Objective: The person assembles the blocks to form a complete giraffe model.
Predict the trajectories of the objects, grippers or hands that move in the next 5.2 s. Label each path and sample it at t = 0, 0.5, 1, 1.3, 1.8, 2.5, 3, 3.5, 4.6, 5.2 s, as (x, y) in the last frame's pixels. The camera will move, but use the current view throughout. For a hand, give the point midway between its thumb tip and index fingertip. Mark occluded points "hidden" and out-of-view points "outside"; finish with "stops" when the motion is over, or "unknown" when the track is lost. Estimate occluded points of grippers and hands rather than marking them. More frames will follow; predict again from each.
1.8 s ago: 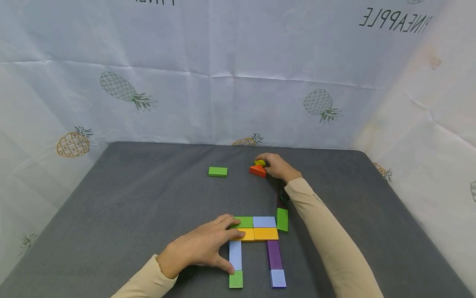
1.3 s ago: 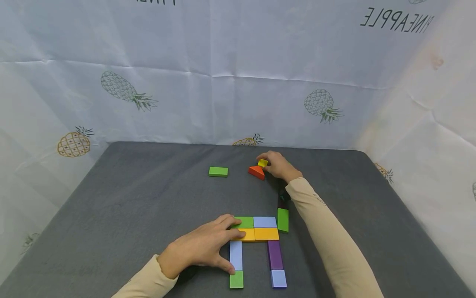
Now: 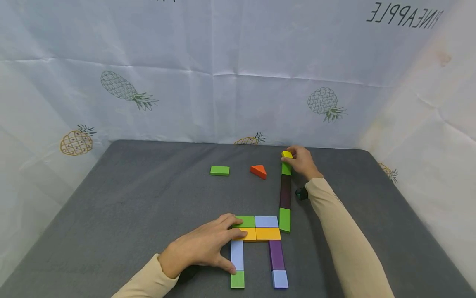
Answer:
red triangular block: (259, 171) (259, 171) (259, 171) (259, 171) (259, 171) (259, 171) (259, 171) (258, 172) (265, 166) (275, 162)
right hand: (287, 155) (287, 156) (288, 157) (288, 157) (286, 157) (275, 160) (265, 164) (257, 171) (263, 168) (272, 164)

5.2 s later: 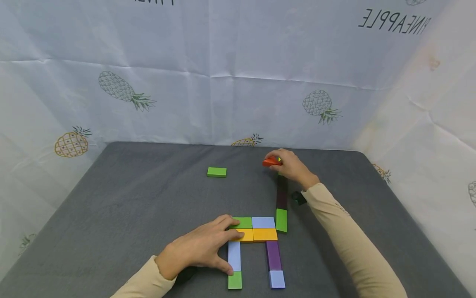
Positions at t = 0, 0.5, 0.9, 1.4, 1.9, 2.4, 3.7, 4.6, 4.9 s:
red triangular block: (271, 162) (281, 161) (289, 160) (296, 160) stops
right hand: (269, 165) (279, 163) (286, 162) (294, 161) (297, 163) (297, 162) (296, 160) (289, 181) (283, 193)

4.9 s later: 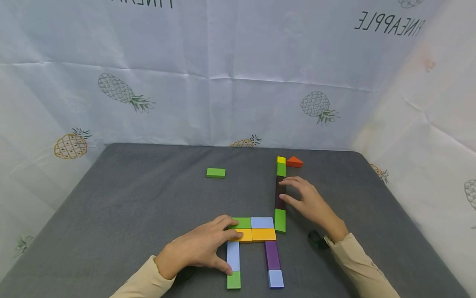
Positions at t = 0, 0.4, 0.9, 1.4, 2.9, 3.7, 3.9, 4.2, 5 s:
green rectangular block: (216, 173) (216, 173) (216, 173) (216, 173) (218, 173) (218, 183) (218, 186) (218, 192) (215, 216)
left hand: (239, 260) (239, 259) (240, 256) (236, 230) (221, 176) (221, 185) (221, 187) (220, 193) (216, 218)
right hand: (281, 193) (274, 210) (264, 233) (263, 240) stops

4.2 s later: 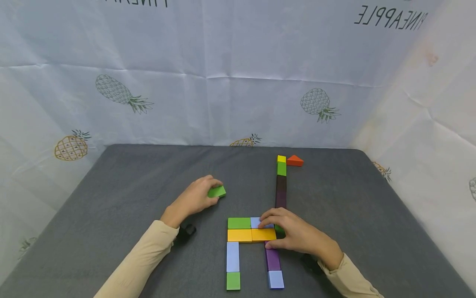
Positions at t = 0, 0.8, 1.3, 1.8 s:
green rectangular block: (216, 192) (213, 216) (217, 226) (218, 227)
left hand: (219, 193) (215, 219) (220, 232) (221, 233)

